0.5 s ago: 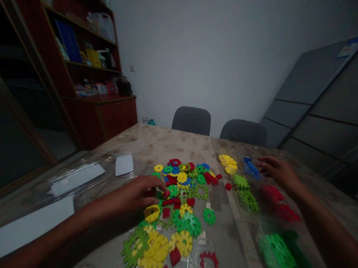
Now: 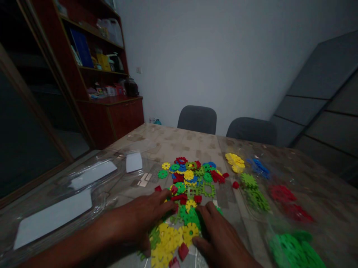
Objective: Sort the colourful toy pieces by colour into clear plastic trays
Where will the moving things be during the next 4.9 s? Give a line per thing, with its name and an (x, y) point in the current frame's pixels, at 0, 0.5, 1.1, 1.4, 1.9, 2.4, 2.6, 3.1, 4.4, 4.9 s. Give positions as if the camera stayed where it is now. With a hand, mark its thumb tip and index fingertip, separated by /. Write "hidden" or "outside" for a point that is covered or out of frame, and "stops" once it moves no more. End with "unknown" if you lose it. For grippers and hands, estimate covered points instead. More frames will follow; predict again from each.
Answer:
bunch of green flower-shaped pieces: (214, 209) (214, 209) (214, 209) (214, 212) (214, 211) (201, 206) (201, 206) (200, 205) (193, 247) (192, 248)
green flower-shaped toy piece: hidden hidden hidden hidden hidden hidden (164, 192) (160, 203) (160, 201) (164, 199)
lime green square lattice piece: (153, 238) (163, 216) (145, 239) stops
left hand: (146, 253)/(177, 209) (154, 224)/(170, 202) (158, 203)/(172, 193) (158, 203)/(168, 196) (156, 205)/(169, 195) (162, 204)/(176, 188) (161, 200)/(175, 186) (155, 205)/(163, 204) (160, 207)/(166, 200) (163, 200)/(169, 200)
right hand: (200, 244)/(193, 211) (202, 213)/(199, 209) (215, 210)/(217, 214) (222, 213)/(221, 215) (218, 218)/(218, 210) (202, 210)/(201, 210) (203, 213)/(201, 207) (204, 209)/(203, 210) (210, 252)/(196, 246) (207, 259)/(192, 238)

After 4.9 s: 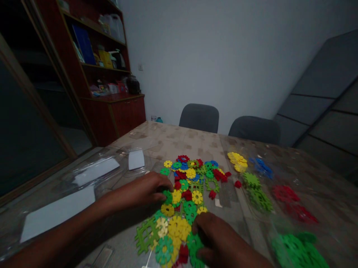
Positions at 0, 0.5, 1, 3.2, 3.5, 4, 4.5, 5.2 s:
green flower-shaped toy piece: (167, 197) (164, 248) (160, 256) hidden hidden hidden hidden hidden
left hand: (165, 198)/(171, 198) (154, 246)/(179, 247) (151, 250)/(166, 248) (172, 186)/(173, 190) (165, 184)/(168, 182) (168, 196)/(179, 187) (155, 194)/(159, 192) (162, 201)/(167, 191)
right hand: (209, 258)/(195, 237) (206, 261)/(187, 244) (210, 263)/(196, 247) (287, 216)/(283, 213) (220, 220)/(208, 210) (199, 199)/(192, 199) (197, 219)/(186, 205) (196, 204)/(190, 211)

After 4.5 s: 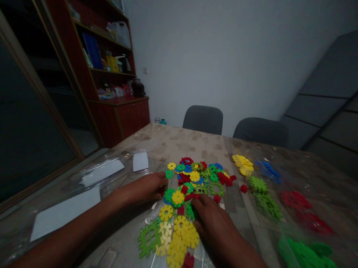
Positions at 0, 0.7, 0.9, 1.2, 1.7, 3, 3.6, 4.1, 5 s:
bunch of green flower-shaped pieces: (190, 211) (194, 206) (195, 206) (192, 185) (193, 193) (203, 195) (188, 201) (172, 208) (189, 221)
green flower-shaped toy piece: (169, 195) (170, 195) (168, 194) (165, 188) (165, 193) (165, 204) (161, 207) (157, 204) hidden
left hand: (159, 197)/(162, 195) (166, 204)/(171, 193) (165, 201)/(165, 198) (166, 195)/(165, 195) (162, 199)/(163, 197) (159, 209)/(165, 207) (154, 209)/(162, 210) (150, 208)/(157, 207) (184, 221)/(184, 214)
right hand: (201, 224)/(190, 208) (201, 208)/(194, 215) (201, 206)/(195, 211) (198, 184)/(192, 186) (195, 195)/(191, 190) (206, 194)/(201, 191) (193, 202)/(190, 204) (172, 216)/(171, 203) (193, 210)/(186, 218)

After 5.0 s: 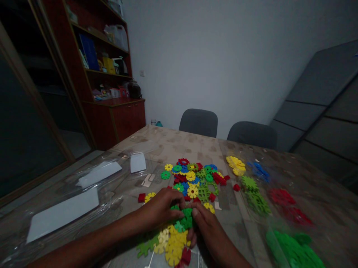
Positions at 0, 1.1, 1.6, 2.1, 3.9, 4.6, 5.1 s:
bunch of green flower-shaped pieces: (186, 218) (186, 221) (248, 201) hidden hidden hidden hidden
lime green square lattice piece: (148, 245) (148, 245) (148, 245) (148, 245) hidden hidden (160, 195)
lime green square frame piece: (194, 214) (194, 214) (194, 214) (194, 214) (194, 214) (197, 213) (179, 210)
lime green triangular piece: hidden hidden hidden hidden (207, 224) (203, 222) (200, 220)
left hand: (181, 219)/(181, 213) (174, 229)/(178, 214) (173, 211)/(173, 209) (170, 204)/(170, 204) unknown
right hand: (190, 207)/(183, 216) (184, 224)/(181, 217) (251, 198)/(239, 188) (306, 223)/(301, 221) (213, 238)/(202, 213) (214, 213)/(210, 220) (205, 210)/(197, 209)

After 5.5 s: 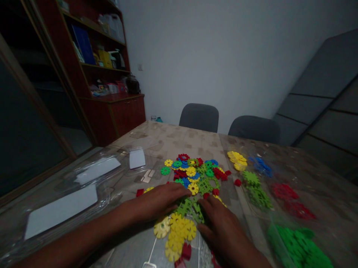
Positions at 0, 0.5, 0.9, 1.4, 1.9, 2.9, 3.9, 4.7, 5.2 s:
lime green square lattice piece: (185, 206) (178, 206) (177, 209) (176, 204) (174, 210) (188, 205) (187, 207) (189, 207) (263, 183)
lime green square frame piece: (194, 208) (196, 209) (195, 211) (198, 220) (198, 220) (209, 207) hidden hidden hidden
left hand: (177, 208)/(193, 198) (171, 212)/(189, 198) (166, 219)/(188, 202) (167, 216)/(187, 198) (163, 223)/(187, 202) (179, 214)/(195, 185) (175, 195)/(181, 185) (175, 194)/(180, 187) (176, 192)/(182, 189)
right hand: (205, 227)/(197, 203) (206, 228)/(203, 211) (203, 227)/(198, 208) (211, 235)/(197, 213) (211, 236)/(197, 215) (220, 219)/(210, 200) (195, 223)/(190, 197) (192, 210)/(190, 203) (265, 183)/(268, 184)

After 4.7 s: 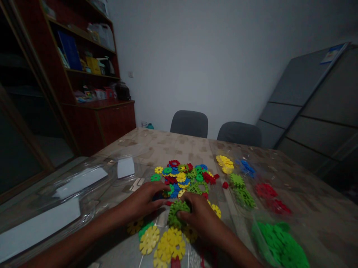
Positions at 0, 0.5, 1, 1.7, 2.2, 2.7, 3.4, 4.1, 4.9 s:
lime green square lattice piece: (178, 214) (246, 184) (243, 192) stops
bunch of yellow flower-shaped pieces: hidden (191, 232) (191, 232) (191, 232) (191, 232) (191, 232) (173, 237) (187, 241) (190, 234)
bunch of yellow flower-shaped pieces: hidden hidden hidden (143, 207) (146, 204) (147, 214) (149, 215) (156, 230) (162, 254)
left hand: (165, 201)/(170, 194) (166, 200)/(172, 196) (165, 199)/(172, 194) (159, 193)/(166, 187) (145, 212)/(161, 188) (147, 213)/(162, 193) (146, 228)/(156, 209) (149, 231)/(153, 232) outside/(173, 248)
right hand: (182, 216)/(180, 209) (248, 184)/(250, 185) (254, 197)/(249, 195) (251, 198)/(238, 199) (212, 219)/(206, 216) (197, 219)/(190, 222) (174, 246)/(173, 239) (197, 247)/(182, 243) (200, 240)/(191, 241)

